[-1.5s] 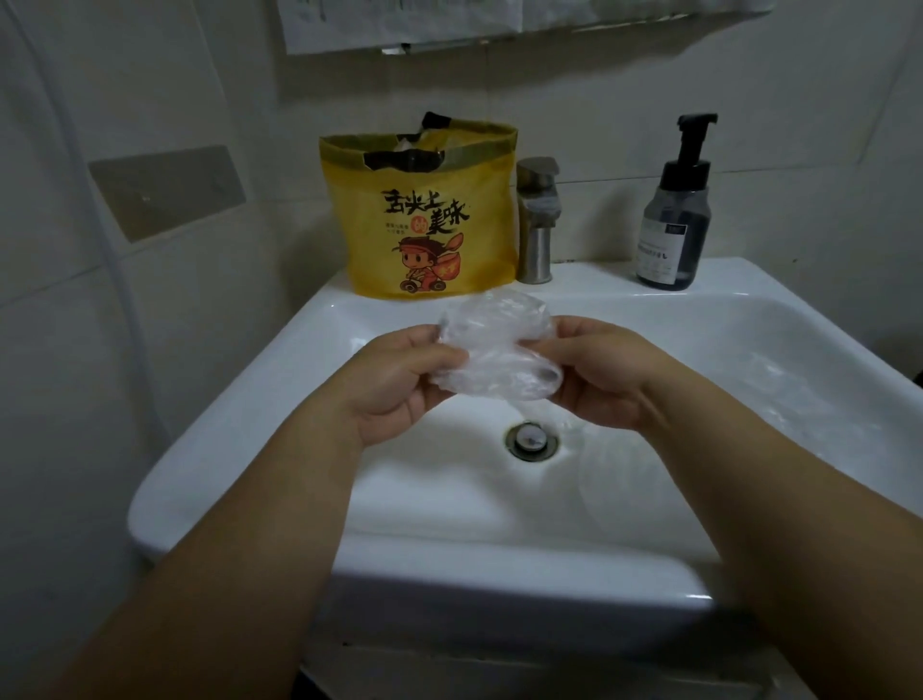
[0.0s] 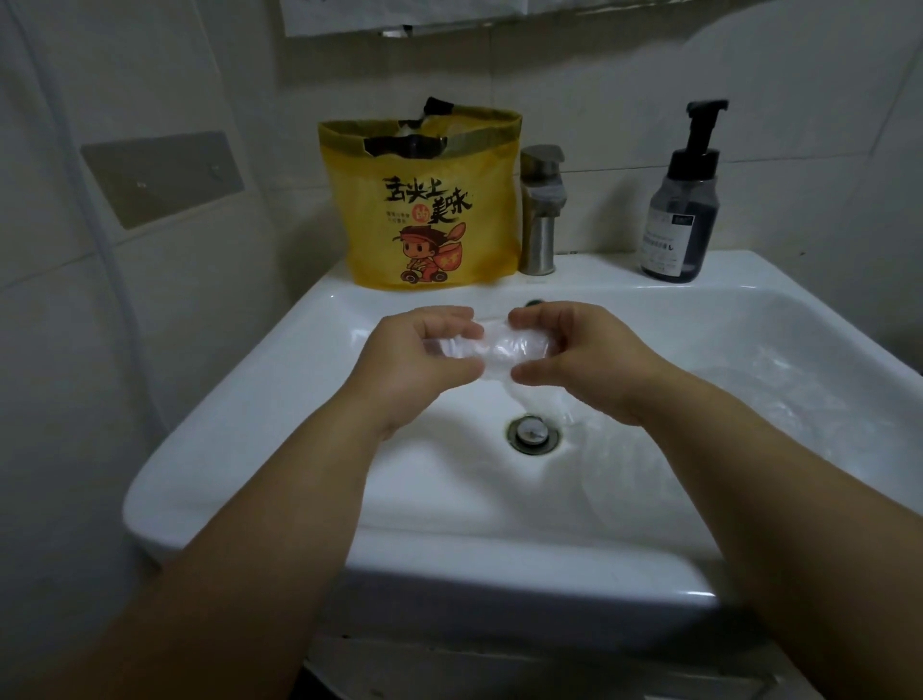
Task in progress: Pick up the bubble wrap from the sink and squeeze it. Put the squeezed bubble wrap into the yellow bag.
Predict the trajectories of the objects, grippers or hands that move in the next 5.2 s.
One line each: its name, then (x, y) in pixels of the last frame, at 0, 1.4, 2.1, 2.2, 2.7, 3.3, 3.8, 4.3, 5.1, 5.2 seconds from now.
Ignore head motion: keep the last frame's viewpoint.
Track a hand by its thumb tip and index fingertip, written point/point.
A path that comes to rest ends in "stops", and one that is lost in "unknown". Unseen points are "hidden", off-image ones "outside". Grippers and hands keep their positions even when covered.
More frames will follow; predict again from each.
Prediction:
clear crumpled plastic wrap: (496, 346) (460, 319) (494, 340) (496, 339) (493, 330) (498, 342) (471, 308) (445, 320) (435, 196) (428, 161)
left hand: (484, 360)/(490, 332) (435, 278)/(448, 296) (456, 343)/(469, 332) (459, 336)/(474, 328) (464, 337)/(477, 322) (469, 327)/(483, 344) (463, 294)/(460, 285) (449, 272)/(486, 311) (389, 174)/(408, 192) (385, 139)/(394, 150)
right hand: (509, 367)/(501, 305) (488, 334)/(486, 355) (520, 336)/(504, 327) (524, 330)/(511, 319) (519, 330)/(505, 313) (521, 339)/(515, 344) (505, 337)/(502, 349) (476, 348)/(471, 363) (479, 198)/(476, 211) (471, 157)/(467, 168)

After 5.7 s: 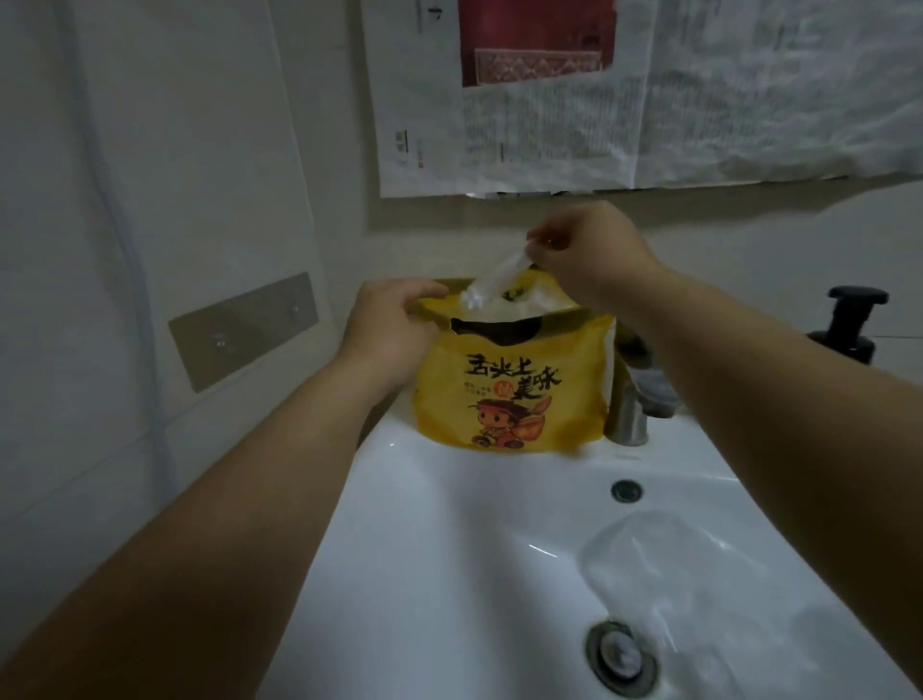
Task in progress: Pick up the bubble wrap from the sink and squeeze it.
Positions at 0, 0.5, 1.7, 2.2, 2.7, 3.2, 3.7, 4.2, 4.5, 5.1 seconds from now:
clear crumpled plastic wrap: hidden hidden (702, 536) (646, 533) (640, 699) outside (633, 643) (625, 600) (597, 570) (604, 574)
left hand: (444, 314)/(460, 283) (442, 310)/(450, 302) (656, 561)/(629, 519) (576, 508)/(597, 515) (609, 579)/(607, 535) outside/(613, 690) (609, 598)/(614, 596) (559, 524)/(564, 531) (567, 529)/(578, 525) (538, 513)/(537, 490)
right hand: (528, 233)/(521, 228) (465, 278)/(478, 279) (747, 497)/(755, 532) (701, 514)/(698, 519) (630, 627)/(643, 544) outside/(596, 662) (683, 538)/(655, 549) (678, 519)/(707, 582) (571, 620)/(586, 588) (659, 583)/(652, 508)

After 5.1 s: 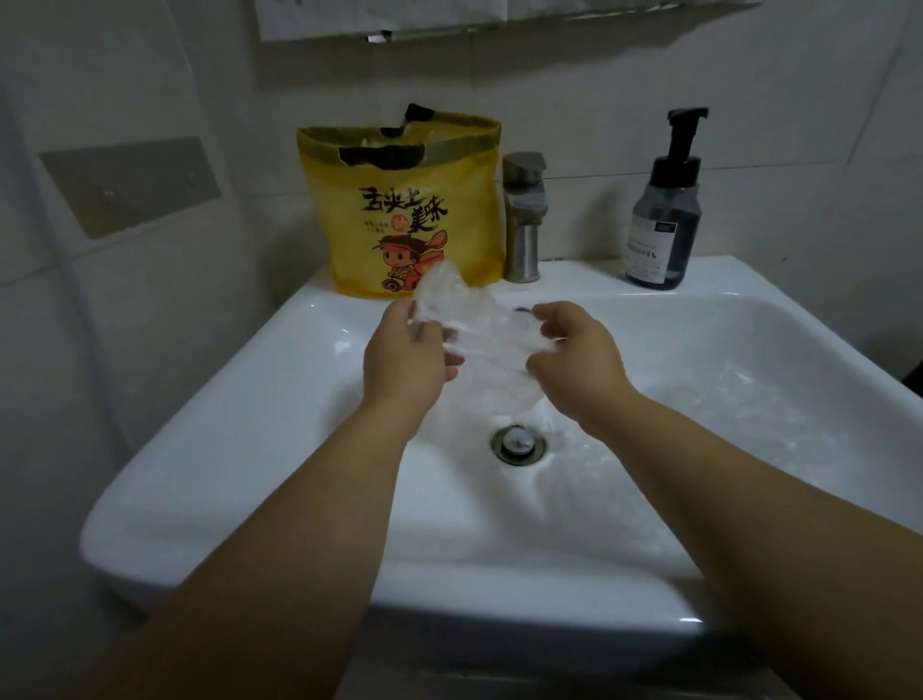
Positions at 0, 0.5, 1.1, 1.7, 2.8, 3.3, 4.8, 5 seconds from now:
clear crumpled plastic wrap: (483, 339) (498, 294) (478, 296) (497, 317) (480, 333) (484, 343) (509, 320) (510, 323)
left hand: (433, 311)/(434, 297) (493, 309)/(502, 313) (403, 296)/(438, 271) (400, 295)/(424, 287) (411, 272)/(450, 279) (410, 274)/(419, 302) (414, 290)/(418, 289) (408, 297)/(372, 276)
right hand: (532, 355)/(529, 304) (530, 323)/(525, 304) (560, 338)/(557, 311) (595, 286)/(556, 278) (538, 264)/(499, 328) (536, 299)/(513, 312) (589, 267)/(586, 284) (587, 267)/(596, 278)

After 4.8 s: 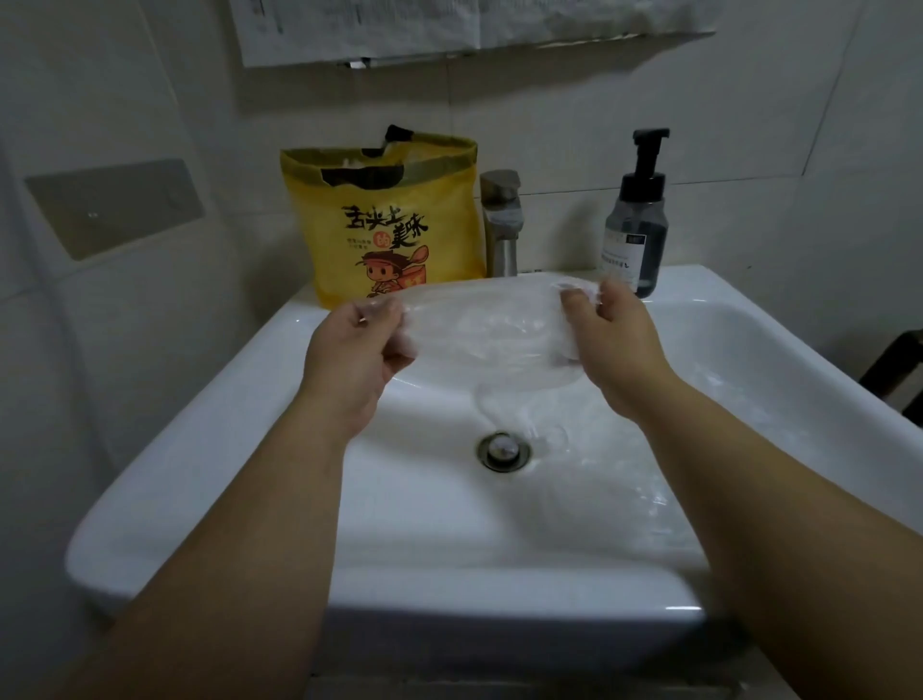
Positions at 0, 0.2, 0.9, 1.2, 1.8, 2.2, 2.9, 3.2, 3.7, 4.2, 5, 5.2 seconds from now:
clear crumpled plastic wrap: (487, 331) (489, 334) (484, 322) (510, 304) (507, 334) (528, 347) (478, 390) (438, 361) (453, 341) (483, 342) (471, 351) (470, 352)
left hand: (397, 304)/(400, 303) (391, 311)/(356, 291) (473, 355)/(474, 345) (483, 361)/(480, 349) (494, 385)/(496, 383) (490, 441)/(486, 440) (468, 335)/(482, 337) (419, 346)/(431, 350) (441, 337)/(456, 311) (461, 351)/(493, 318) (482, 348)/(467, 310) (450, 336)/(461, 322)
right hand: (562, 278)/(560, 294) (560, 279)/(569, 289) (519, 279)/(498, 314) (518, 304)/(513, 287) (457, 329)/(441, 353) (545, 270)/(510, 283) (493, 308)/(479, 315) (476, 386)/(463, 274) (455, 329)/(449, 366) (467, 329)/(490, 312) (476, 348)/(479, 339) (473, 345)/(474, 338)

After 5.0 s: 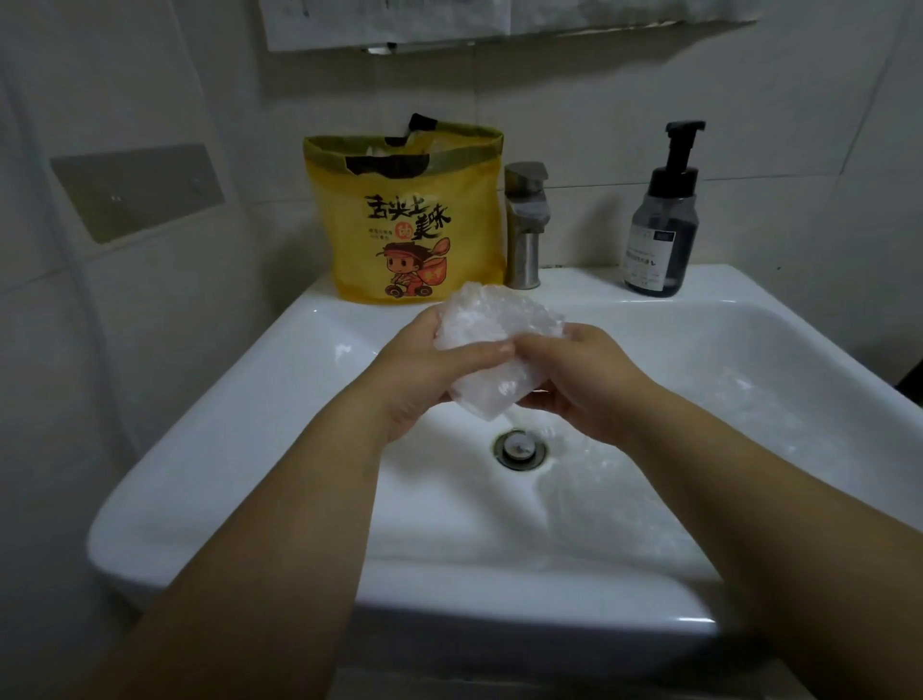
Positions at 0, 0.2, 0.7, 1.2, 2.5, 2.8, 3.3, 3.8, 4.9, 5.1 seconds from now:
clear crumpled plastic wrap: (495, 346) (493, 347) (503, 332) (512, 347) (495, 295) (464, 318) (493, 322) (510, 327) (486, 323) (465, 313)
left hand: (508, 344)/(491, 305) (473, 331)/(485, 316) (471, 341)/(483, 326) (473, 340)/(494, 327) (511, 287)/(516, 306) (480, 296)/(521, 317) (467, 311)/(472, 302) (472, 330)/(483, 324) (471, 312)/(468, 297) (512, 297)/(518, 316)
right hand: (500, 343)/(501, 334) (497, 340)/(497, 333) (536, 338)/(534, 318) (556, 352)/(548, 335) (508, 327)/(502, 348) (478, 348)/(472, 363) (522, 329)/(513, 326) (554, 321)/(549, 310) (516, 349)/(508, 365) (496, 340)/(487, 361)

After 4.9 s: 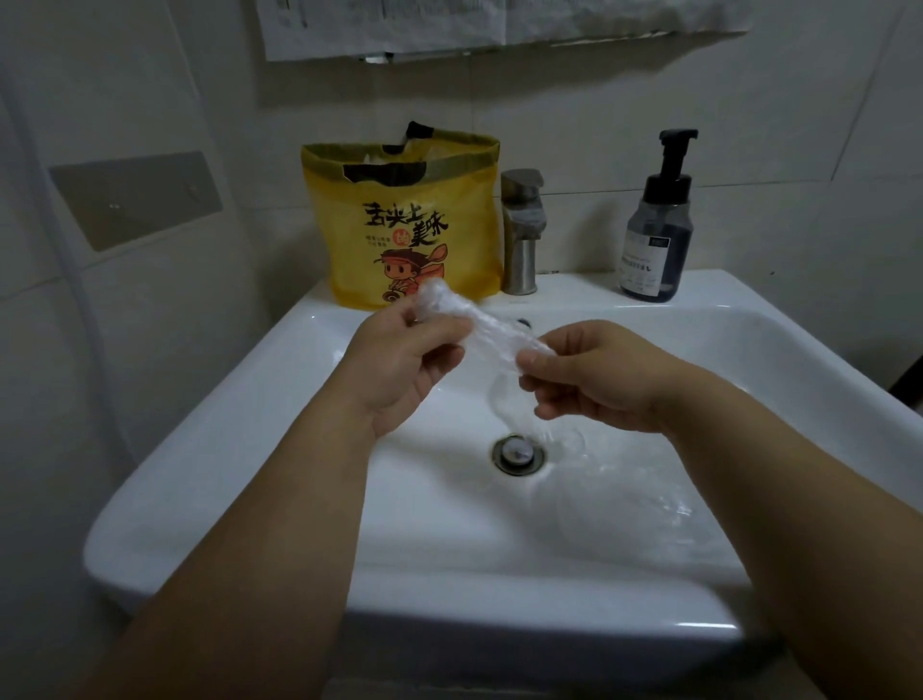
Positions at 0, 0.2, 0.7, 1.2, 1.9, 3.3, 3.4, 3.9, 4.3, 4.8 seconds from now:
clear crumpled plastic wrap: (483, 329) (462, 319) (465, 331) (490, 316) (500, 330) (507, 349) (507, 347) (503, 347) (495, 343) (503, 346)
left hand: (468, 318)/(465, 303) (509, 303)/(515, 321) (457, 289)/(477, 301) (453, 296)/(444, 271) (492, 337)/(490, 309) (476, 349)/(491, 338) (476, 350)/(492, 338) (475, 346)/(493, 340) stops
right hand: (513, 355)/(506, 370) (494, 346)/(484, 366) (490, 352)/(487, 370) (526, 316)/(528, 299) (518, 340)/(521, 304) (536, 343)/(522, 337) (538, 342)/(521, 336) (541, 343)/(525, 341) (514, 344)/(514, 340) (522, 348)/(519, 334)

